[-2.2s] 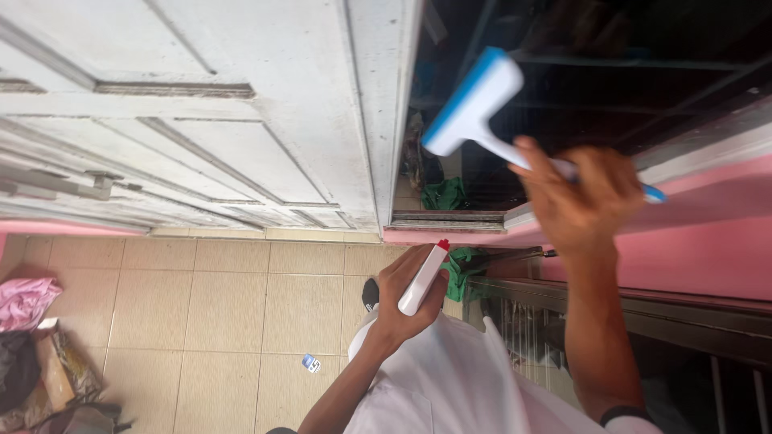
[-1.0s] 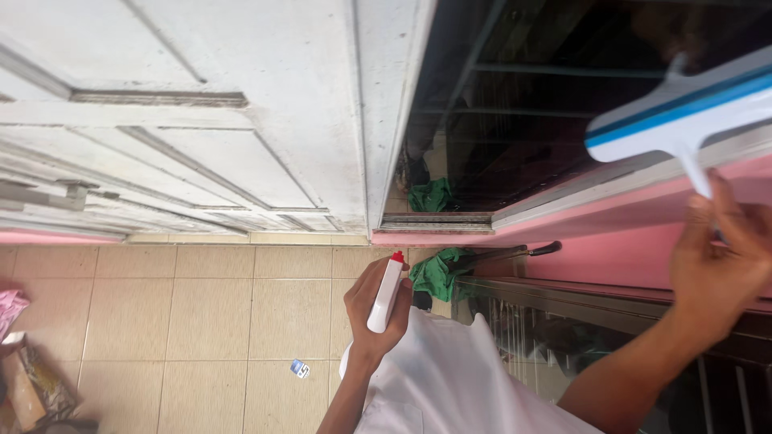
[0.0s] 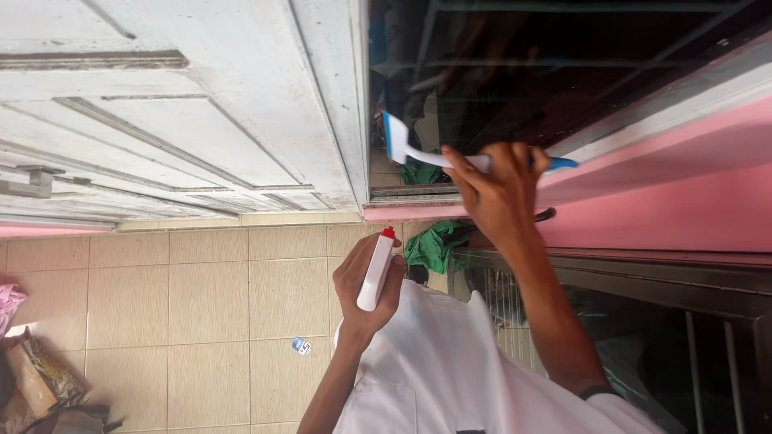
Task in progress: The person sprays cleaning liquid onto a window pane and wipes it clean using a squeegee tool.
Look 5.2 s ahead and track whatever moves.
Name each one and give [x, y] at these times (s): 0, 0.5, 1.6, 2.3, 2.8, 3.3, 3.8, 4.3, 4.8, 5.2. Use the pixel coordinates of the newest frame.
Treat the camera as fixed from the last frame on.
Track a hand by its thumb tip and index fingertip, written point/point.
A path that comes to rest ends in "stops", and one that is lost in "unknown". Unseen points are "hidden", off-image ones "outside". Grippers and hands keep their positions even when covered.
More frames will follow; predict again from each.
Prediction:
white and blue squeegee: [432, 158] [545, 157] [616, 149] [534, 155] [577, 171] [490, 155] [427, 168] [421, 177] [503, 172] [460, 171]
spray bottle with white head and red nozzle: [375, 272] [374, 272] [360, 274] [371, 265] [367, 269] [362, 277] [374, 273] [368, 273] [353, 279] [375, 279]
left hand: [394, 259]/[391, 234] [391, 261]/[388, 236] [378, 260]/[372, 238] [387, 254]/[385, 230] [382, 259]/[379, 234] [381, 264]/[377, 243] [390, 262]/[390, 240] [385, 261]/[382, 238] [368, 265]/[363, 245] [392, 265]/[389, 243]
right hand: [452, 172]/[449, 150] [554, 186]/[563, 165] [612, 163]/[630, 145] [539, 172]/[546, 153] [573, 184]/[582, 171] [489, 169]/[491, 157] [429, 176]/[437, 164] [419, 187]/[424, 176] [497, 174]/[503, 165] [453, 176]/[463, 165]

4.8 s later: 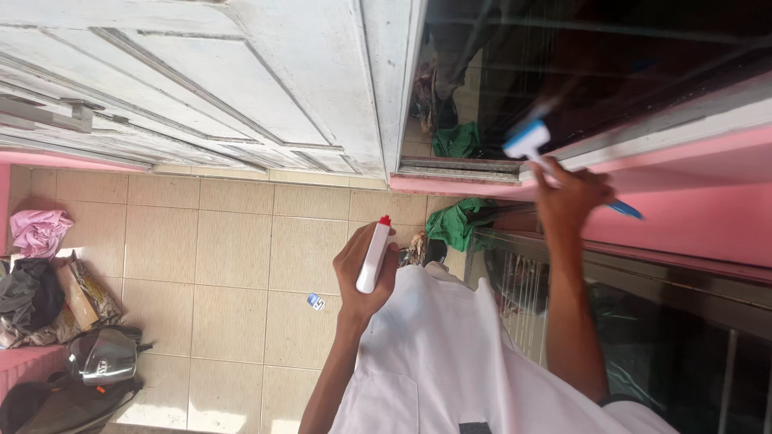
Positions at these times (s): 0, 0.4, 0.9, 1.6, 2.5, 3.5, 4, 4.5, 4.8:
white and blue squeegee: [540, 163] [494, 157] [437, 170] [445, 167] [604, 140] [573, 87] outside outside outside
spray bottle with white head and red nozzle: [374, 257] [396, 259] [398, 262] [383, 264] [397, 254] [377, 247] [363, 236] stops
left hand: [390, 245]/[388, 224] [415, 248]/[415, 224] [416, 251]/[415, 230] [401, 252]/[396, 230] [417, 245]/[418, 222] [396, 237]/[395, 215] [379, 230]/[376, 212] stops
right hand: [534, 164]/[542, 155] [486, 162]/[498, 152] [434, 178]/[439, 167] [440, 175]/[445, 164] [584, 146]/[599, 135] [547, 102]/[581, 81] outside outside outside

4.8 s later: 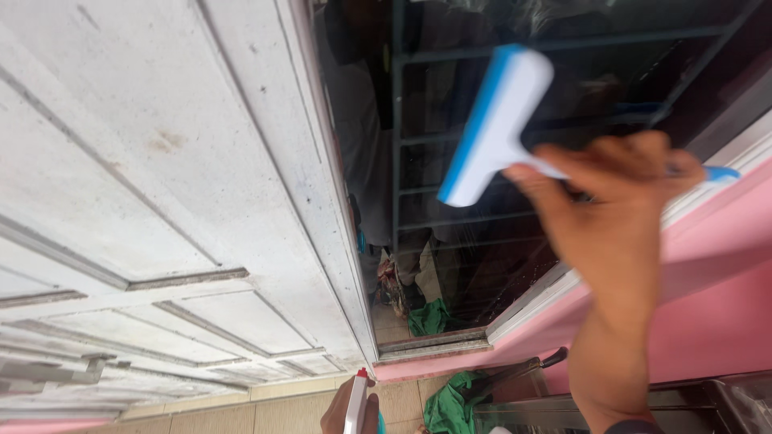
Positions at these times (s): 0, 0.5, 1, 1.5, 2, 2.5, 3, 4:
white and blue squeegee: [537, 164] [487, 200] [593, 217] [618, 204] [591, 232] [529, 255] [550, 267] [581, 277]
spray bottle with white head and red nozzle: [356, 407] [357, 404] [360, 411] [353, 420] [362, 428] [373, 422] [383, 420] [492, 375]
left hand: [369, 396]/[365, 381] [369, 395]/[365, 376] [377, 399]/[372, 376] [368, 404]/[362, 383] [376, 413]/[371, 388] [390, 408]/[387, 389] [400, 407]/[396, 386] [521, 374]/[510, 347]
right hand: [512, 177]/[540, 159] [472, 212]/[500, 195] [555, 220]/[589, 208] [591, 204]/[607, 201] [566, 234]/[586, 230] [505, 259]/[529, 254] [535, 268]/[544, 259] [585, 282]/[556, 272]

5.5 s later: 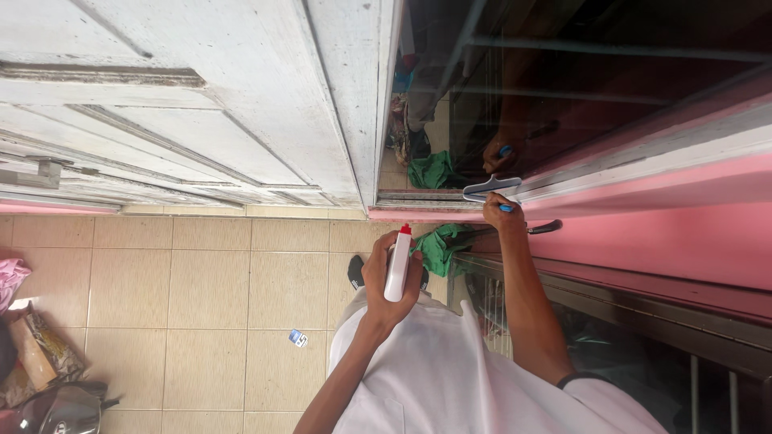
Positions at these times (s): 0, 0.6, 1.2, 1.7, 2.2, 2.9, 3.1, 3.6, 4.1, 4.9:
white and blue squeegee: [496, 194] [566, 200] [748, 188] outside outside [609, 56] [646, 95] outside [587, 195] [523, 189]
spray bottle with white head and red nozzle: [397, 266] [426, 265] [431, 269] [429, 273] [418, 264] [410, 265] [413, 267] [414, 269] [400, 274] [386, 272]
left hand: [416, 254]/[405, 234] [446, 257]/[437, 235] [450, 261]/[441, 240] [449, 267]/[441, 245] [436, 259]/[430, 235] [428, 259]/[421, 238] [430, 262]/[424, 240] [430, 262]/[423, 240] [417, 265]/[406, 244] [401, 265]/[389, 244]
right hand: [500, 187]/[506, 193] [593, 205]/[592, 224] outside outside outside/[697, 78] [580, 105]/[587, 119] [650, 129]/[659, 141] [752, 167]/[698, 179] [582, 202]/[535, 205] [530, 185]/[543, 203]

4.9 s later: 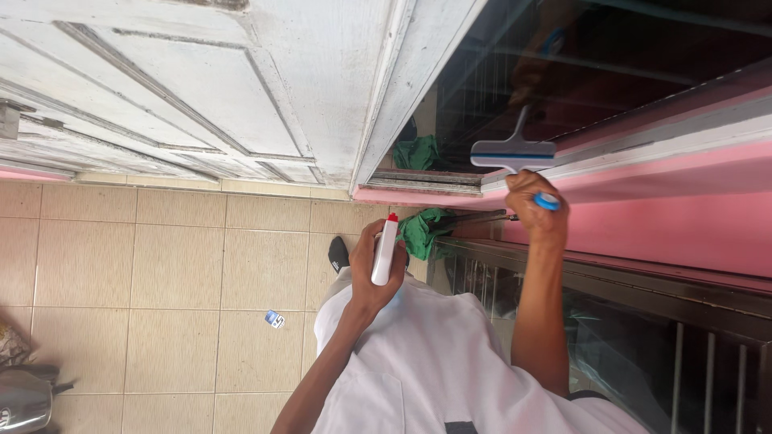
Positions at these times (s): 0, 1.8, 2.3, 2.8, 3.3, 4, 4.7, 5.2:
white and blue squeegee: [519, 172] outside outside [566, 62] [454, 155] [478, 172] [647, 121] [728, 113]
right hand: [525, 169]/[538, 187] outside outside/[586, 64] [520, 91]/[530, 145] [483, 175]/[485, 167] [512, 184]/[509, 188] [722, 156]/[712, 167] unknown

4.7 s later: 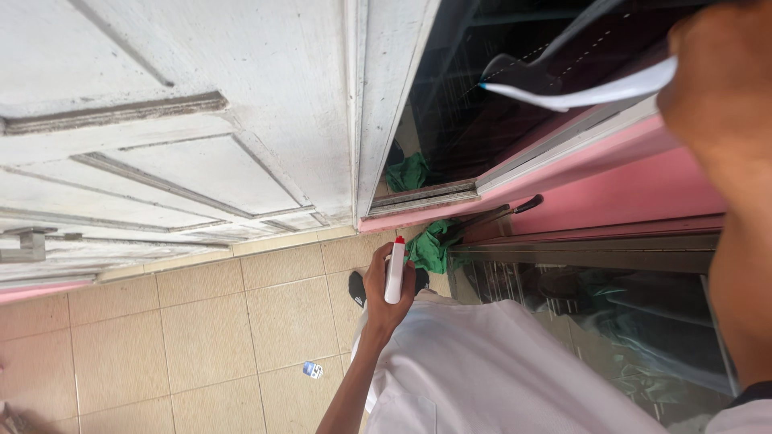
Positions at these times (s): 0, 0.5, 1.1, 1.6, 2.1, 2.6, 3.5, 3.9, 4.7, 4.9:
white and blue squeegee: [609, 92] [679, 68] outside [595, 112] [536, 151] [541, 122] [472, 30] [457, 109] [688, 47] [764, 27]

